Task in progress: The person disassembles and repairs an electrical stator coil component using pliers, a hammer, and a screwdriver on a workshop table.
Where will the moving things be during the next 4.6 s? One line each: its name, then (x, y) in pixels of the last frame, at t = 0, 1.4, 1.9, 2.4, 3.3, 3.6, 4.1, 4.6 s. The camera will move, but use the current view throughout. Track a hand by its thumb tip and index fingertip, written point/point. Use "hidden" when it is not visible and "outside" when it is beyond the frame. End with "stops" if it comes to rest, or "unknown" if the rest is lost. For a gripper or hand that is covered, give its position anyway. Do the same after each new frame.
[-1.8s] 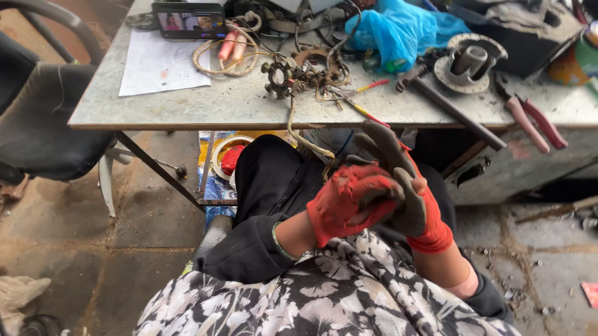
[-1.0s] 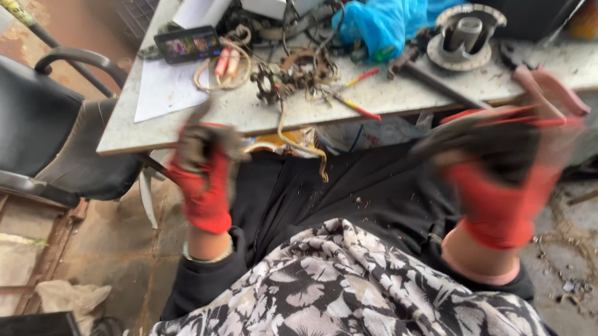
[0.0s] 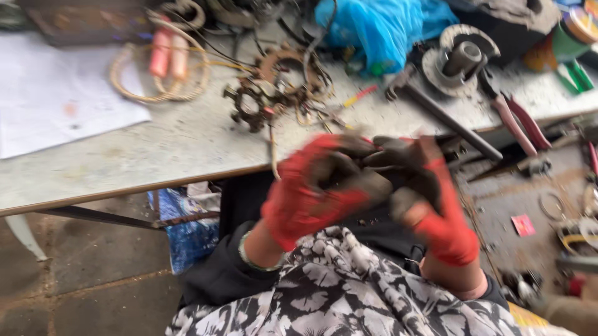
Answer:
small stator coil with cables: (249, 104) (249, 104) (249, 104) (249, 104) (249, 104) (249, 104) (232, 114) (262, 127)
cutters with yellow and red handles: (336, 112) (336, 112) (336, 112) (336, 112) (336, 112) (336, 112) (336, 112) (340, 127)
left hand: (361, 188)/(353, 152) (507, 260)/(526, 230) (486, 273)/(502, 253) (482, 282)/(478, 210) (238, 131)/(181, 67) (241, 114)/(230, 67) (228, 109)/(220, 98) (244, 112)/(259, 110)
right hand: (406, 206)/(424, 124) (516, 294)/(501, 242) (517, 283)/(500, 270) (553, 282)/(485, 213) (361, 204)/(374, 142) (359, 170)/(351, 106) (369, 154)/(357, 106) (358, 163)/(355, 110)

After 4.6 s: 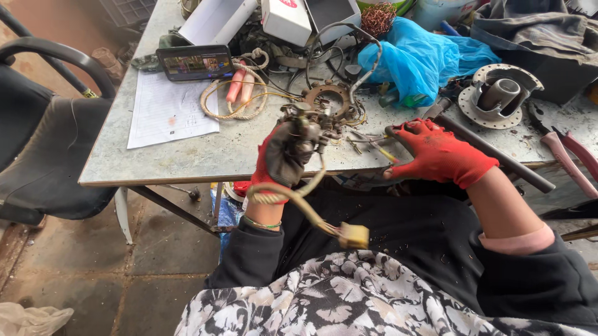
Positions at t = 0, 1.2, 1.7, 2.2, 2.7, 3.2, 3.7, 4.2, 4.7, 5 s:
small stator coil with cables: (301, 135) (327, 194) (353, 210) (364, 202) (353, 210) (349, 213) (349, 222) (349, 236) (343, 232) (336, 225)
cutters with yellow and red handles: (374, 143) (384, 208) (405, 230) (418, 232) (395, 238) (395, 234) (395, 243) (379, 256) (369, 258) (402, 264)
left hand: (289, 123)/(301, 123) (329, 197)/(328, 184) (357, 221)/(351, 198) (358, 215)/(360, 195) (350, 218)/(363, 209) (349, 231)/(358, 215) (344, 229)/(355, 222) (324, 220)/(339, 231) (311, 199)/(332, 215) (306, 190)/(326, 204)
right hand: (390, 178)/(392, 130) (378, 228)/(397, 190) (380, 251)/(384, 197) (388, 257)/(397, 194) (381, 260)/(401, 208) (385, 242)/(403, 205) (392, 262)/(382, 230) (376, 278)/(358, 262) (377, 288)/(359, 283) (397, 290)/(367, 270)

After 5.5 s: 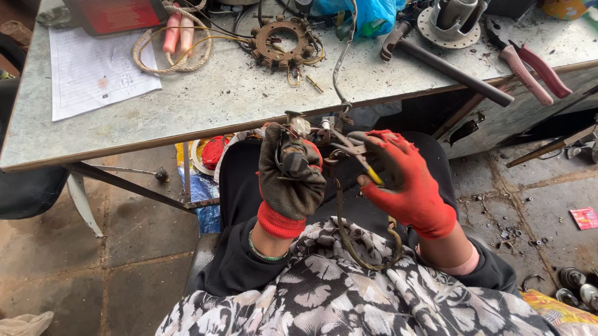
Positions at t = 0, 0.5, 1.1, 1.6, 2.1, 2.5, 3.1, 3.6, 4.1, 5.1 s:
small stator coil with cables: (299, 152) (312, 162) (311, 163) (330, 164) (321, 150) (337, 173) (339, 183) (324, 151) (347, 185) (349, 159)
cutters with yellow and red handles: (358, 153) (351, 160) (356, 163) (366, 161) (380, 163) (392, 172) (392, 173) (398, 167) (450, 227) (431, 197)
left hand: (270, 131)/(284, 144) (274, 139)/(301, 142) (285, 142)/(300, 152) (298, 145)/(321, 152) (308, 168)/(308, 137) (353, 192)/(330, 168) (327, 172)/(329, 155) (333, 161)/(312, 141) (356, 205)/(349, 173) (349, 174)/(345, 151)
right hand: (362, 182)/(359, 140) (363, 186)/(364, 141) (368, 189)/(375, 143) (380, 186)/(385, 143) (384, 187)/(383, 151) (378, 198)/(377, 163) (381, 203)/(374, 165) (384, 198)/(385, 157) (421, 245)/(410, 191) (424, 233)/(392, 184)

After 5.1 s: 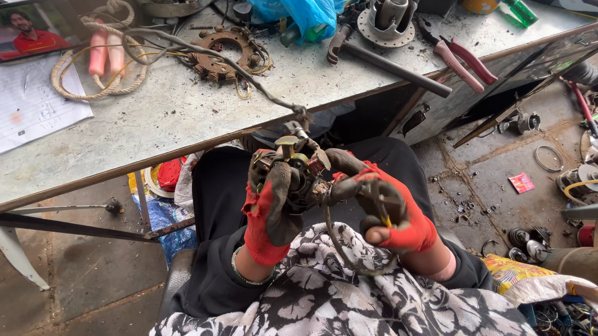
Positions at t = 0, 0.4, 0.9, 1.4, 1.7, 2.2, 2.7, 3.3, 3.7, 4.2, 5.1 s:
small stator coil with cables: (297, 173) (301, 170) (299, 172) (292, 182) (291, 180) (261, 175) (261, 190) (218, 200) (196, 200) (209, 203) (208, 202)
cutters with yellow and red handles: (379, 203) (398, 190) (394, 201) (392, 219) (365, 216) (380, 205) (339, 186) (298, 181) (282, 212) (278, 205) (279, 202)
left hand: (300, 187)/(291, 166) (270, 170)/(293, 159) (269, 171)/(287, 165) (280, 181)/(279, 162) (286, 189)/(275, 173) (254, 181)/(239, 166) (240, 188)/(248, 173) (206, 209)/(193, 183) (202, 209)/(182, 206) (207, 216)/(178, 205) (209, 207)/(184, 209)
right hand: (377, 241)/(341, 194) (400, 231)/(352, 187) (390, 238)/(353, 192) (379, 244)/(367, 190) (359, 232)/(343, 193) (360, 233)/(343, 192) (340, 217)/(306, 185) (293, 213)/(272, 175) (297, 244)/(272, 226) (304, 233)/(276, 234) (299, 230)/(283, 189)

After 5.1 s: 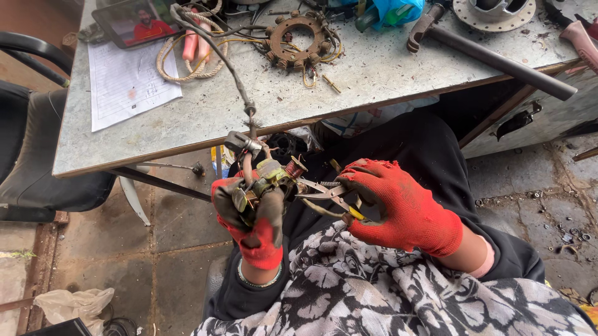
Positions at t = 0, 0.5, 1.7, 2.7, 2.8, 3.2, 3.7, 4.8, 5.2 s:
small stator coil with cables: (268, 184) (266, 179) (304, 205) (334, 177) (334, 175) (345, 163) (354, 175) (283, 191) (287, 196)
cutters with yellow and red handles: (335, 194) (331, 192) (360, 194) (395, 184) (396, 182) (398, 173) (397, 192) (357, 220) (352, 220)
left hand: (268, 189)/(248, 187) (263, 187)/(250, 171) (325, 221)/(287, 195) (360, 206)/(335, 135) (354, 205)/(332, 136) (330, 184)/(301, 157) (312, 149)/(325, 149) (288, 190)/(285, 169) (307, 197)/(291, 178)
right hand: (351, 226)/(340, 182) (339, 221)/(328, 188) (356, 230)/(340, 187) (378, 209)/(380, 166) (379, 207)/(379, 164) (382, 201)/(384, 166) (391, 204)/(399, 173) (368, 249)/(358, 203) (367, 246)/(357, 209)

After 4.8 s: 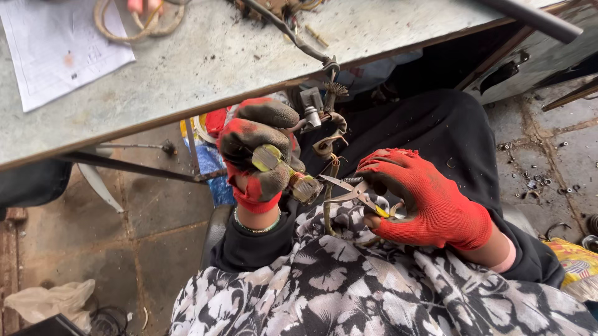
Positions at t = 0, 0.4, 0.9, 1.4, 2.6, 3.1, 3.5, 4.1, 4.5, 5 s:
small stator coil with cables: (280, 168) (285, 173) (272, 170) (286, 167) (259, 68) (288, 33) (298, 39) (305, 41) (300, 41) (298, 40)
cutters with yellow and red handles: (358, 193) (350, 193) (351, 194) (343, 197) (362, 29) (347, 19) stops
hammer with dark handle: (519, 9) (519, 9) (519, 9) (519, 9) (519, 9) outside outside (495, 51) (410, 94) (436, 93)
left hand: (287, 166)/(280, 142) (308, 173)/(289, 152) (296, 174)/(284, 143) (302, 178)/(293, 150) (266, 44)/(247, 25) (301, 24)/(284, 4) (307, 23)/(294, 9) (311, 25)/(292, 4) (304, 24)/(291, 7) (297, 21)/(288, 14)
right hand: (371, 223)/(359, 175) (368, 219)/(355, 181) (368, 224)/(353, 185) (356, 221)/(343, 184) (382, 16)/outside (507, 40)/(518, 0) (505, 46)/outside (457, 118)/(465, 78) (428, 135)/(426, 119) (439, 134)/(436, 127)

